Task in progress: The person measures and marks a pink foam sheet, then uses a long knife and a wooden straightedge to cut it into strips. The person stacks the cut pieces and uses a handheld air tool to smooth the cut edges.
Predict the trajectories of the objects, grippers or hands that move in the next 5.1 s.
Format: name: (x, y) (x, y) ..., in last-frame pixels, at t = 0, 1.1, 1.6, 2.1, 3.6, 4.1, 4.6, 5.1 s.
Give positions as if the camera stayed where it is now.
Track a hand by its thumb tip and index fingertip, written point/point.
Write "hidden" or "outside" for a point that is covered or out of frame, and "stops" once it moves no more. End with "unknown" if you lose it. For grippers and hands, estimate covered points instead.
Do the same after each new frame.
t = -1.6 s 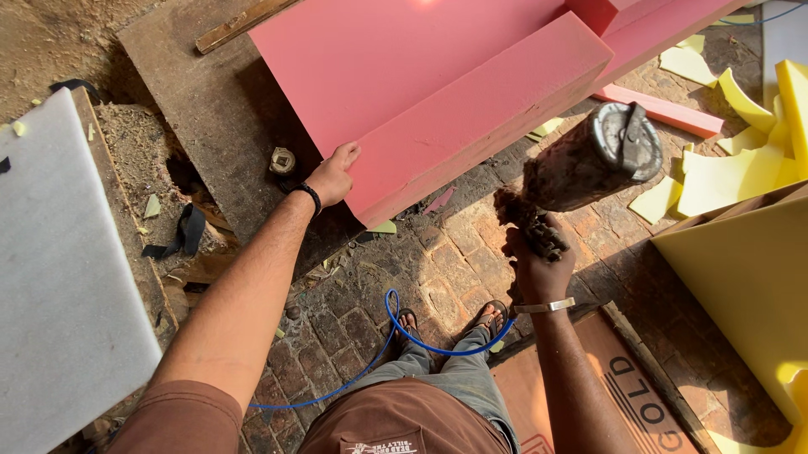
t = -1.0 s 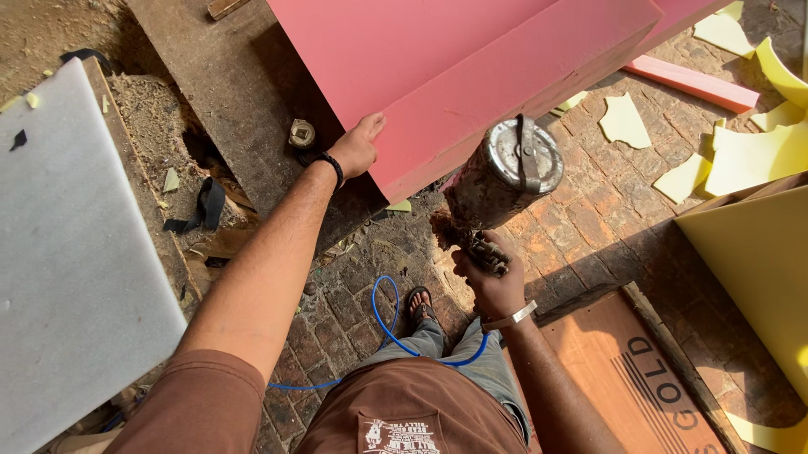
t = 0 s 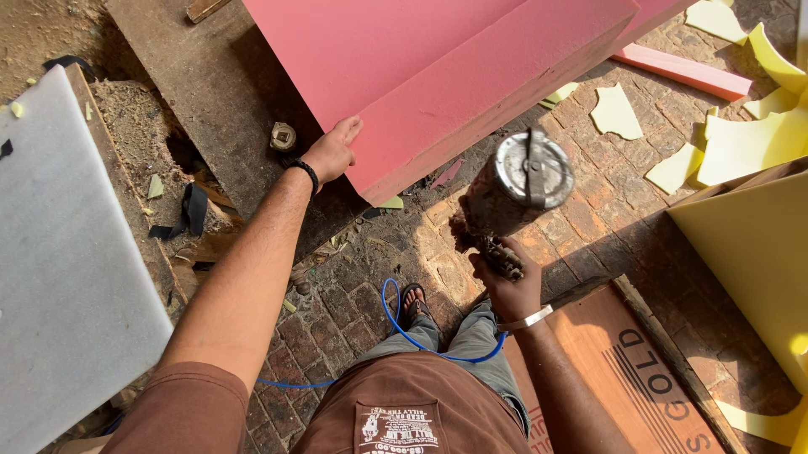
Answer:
metal spray gun with canister: (515, 192) (689, 129) (763, 98) (753, 99) (802, 114) (628, 76) (285, 116) (199, 145)
pink foam strip: (486, 98) (462, 97) (455, 100) (457, 98) (460, 103) (485, 95) stops
left hand: (347, 161)/(356, 115) (354, 166)/(340, 131) (370, 161)/(337, 135) (372, 162)/(341, 134) (360, 176)/(349, 139) (461, 208)/(455, 185) (328, 210)/(324, 221) (263, 199)/(257, 208)
right hand: (476, 260)/(488, 241) (582, 209)/(594, 192) (640, 181)/(658, 161) (630, 184)/(639, 167) (667, 187)/(681, 170) (528, 190)/(563, 139) (347, 233)/(341, 190) (370, 225)/(371, 211)

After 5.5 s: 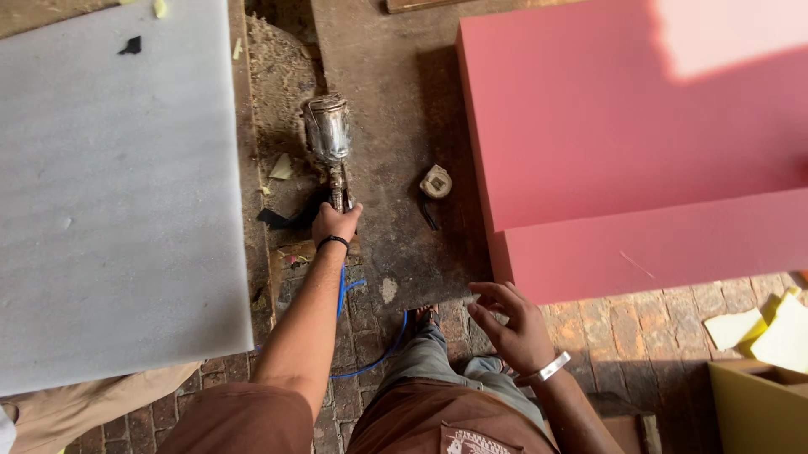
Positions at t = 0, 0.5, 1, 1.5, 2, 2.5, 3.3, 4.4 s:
metal spray gun with canister: (328, 141) (298, 159) stops
pink foam strip: (663, 247) (680, 236) (639, 234) (716, 287) (668, 339) (637, 334) (656, 324) (644, 316)
left hand: (358, 207)/(331, 211) (492, 248)/(477, 241) (477, 241)/(457, 241) (428, 352)/(436, 309) (503, 356)/(489, 330) (503, 340)/(485, 308) (514, 320)/(481, 303) (508, 318)/(475, 305)
right hand: (469, 307)/(470, 288) (704, 265)/(705, 253) (792, 203)/(790, 207) outside outside (764, 354)/(732, 326) (784, 347)/(757, 324) (769, 338)/(739, 316)

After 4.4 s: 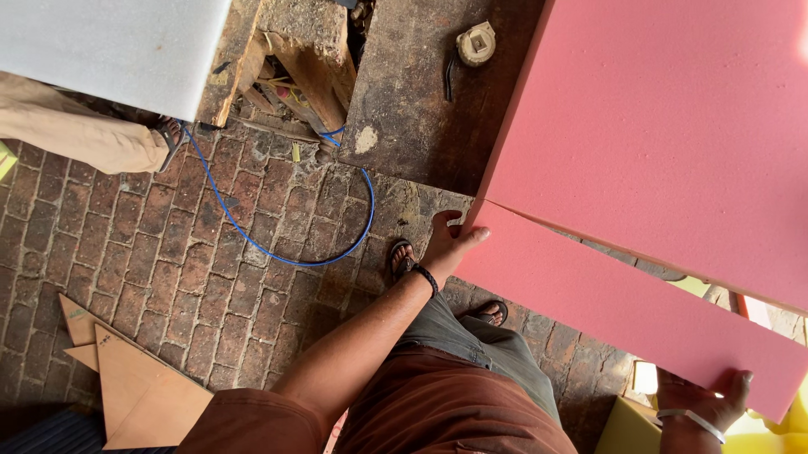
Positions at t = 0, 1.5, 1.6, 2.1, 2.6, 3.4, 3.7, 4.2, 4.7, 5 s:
pink foam strip: (625, 303) (648, 288) (651, 283) (651, 276) (640, 274) (703, 273) (686, 277) (657, 263) (644, 253) (641, 261)
left hand: (483, 234)/(454, 215) (467, 208)/(460, 206) (469, 208)/(461, 205) (484, 202)/(452, 169) (690, 209)/(703, 183) (768, 200)/(787, 163) (759, 203)/(785, 164) (770, 200)/(793, 160) (777, 197)/(785, 154) (681, 133)/(714, 78)
right hand: (747, 376)/(723, 346) (751, 337)/(713, 326) (754, 328)/(714, 318) (745, 318)/(706, 312) (735, 309)/(703, 311) (747, 297)/(746, 309) (736, 283)/(731, 290) (687, 279)/(673, 298) (666, 280)/(661, 296) (592, 266)/(575, 264)

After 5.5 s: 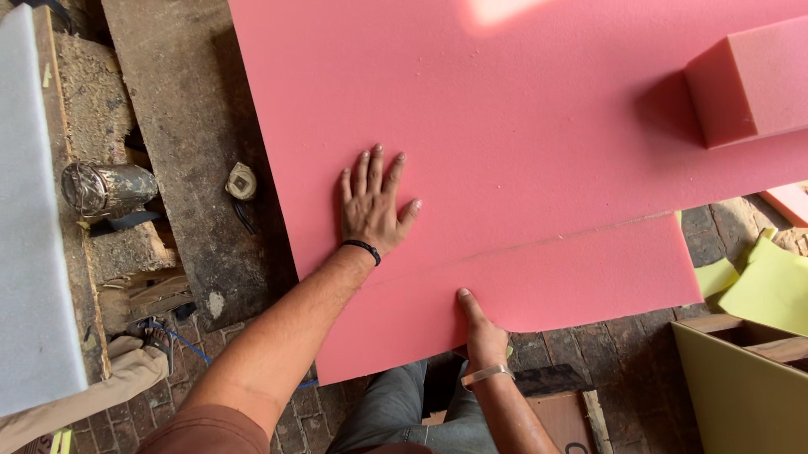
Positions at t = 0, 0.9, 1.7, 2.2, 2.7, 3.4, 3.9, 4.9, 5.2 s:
pink foam strip: (505, 293) (493, 333) (497, 311) (499, 298) (495, 339) (552, 284) stops
pink foam strip: (755, 82) (755, 82) (755, 82) (755, 82) (755, 82) (755, 82) outside outside outside
large pink foam sheet: (518, 120) (518, 120) (518, 120) (563, 76) (548, 78) (547, 42) stops
left hand: (414, 199)/(395, 151) (342, 241)/(318, 202) (349, 231)/(305, 190) (336, 235)/(328, 240) (325, 283)/(297, 277) (600, 186)/(571, 161) (698, 106)/(635, 109) (642, 154)/(617, 157) (639, 151)/(598, 154)
right hand: (462, 291)/(476, 299) (417, 363)/(414, 359) (497, 329)/(484, 316) (601, 251)/(619, 258) (571, 311)/(587, 300) (778, 283)/(757, 275) outside outside outside

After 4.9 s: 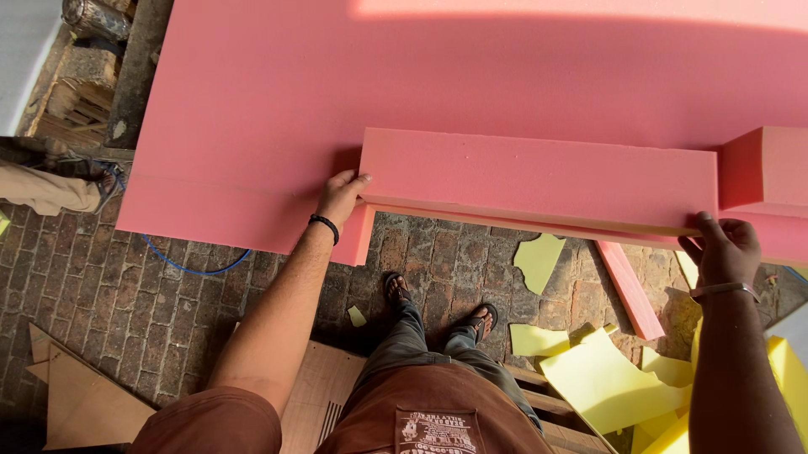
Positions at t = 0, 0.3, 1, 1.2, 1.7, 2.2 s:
pink foam strip: (537, 180) (527, 176) (490, 182) (491, 179) (489, 175) (521, 157)
pink foam strip: (770, 170) (770, 170) outside outside outside outside
left hand: (367, 176)/(369, 175) (368, 173)/(356, 165) (489, 201)/(457, 145) (489, 200)/(457, 141) (489, 195)/(454, 139) (497, 163)/(477, 132)
right hand: (704, 217)/(713, 223) (702, 214)/(705, 217) (795, 146)/(777, 163) outside (748, 176)/(733, 192) (693, 202)/(697, 214)

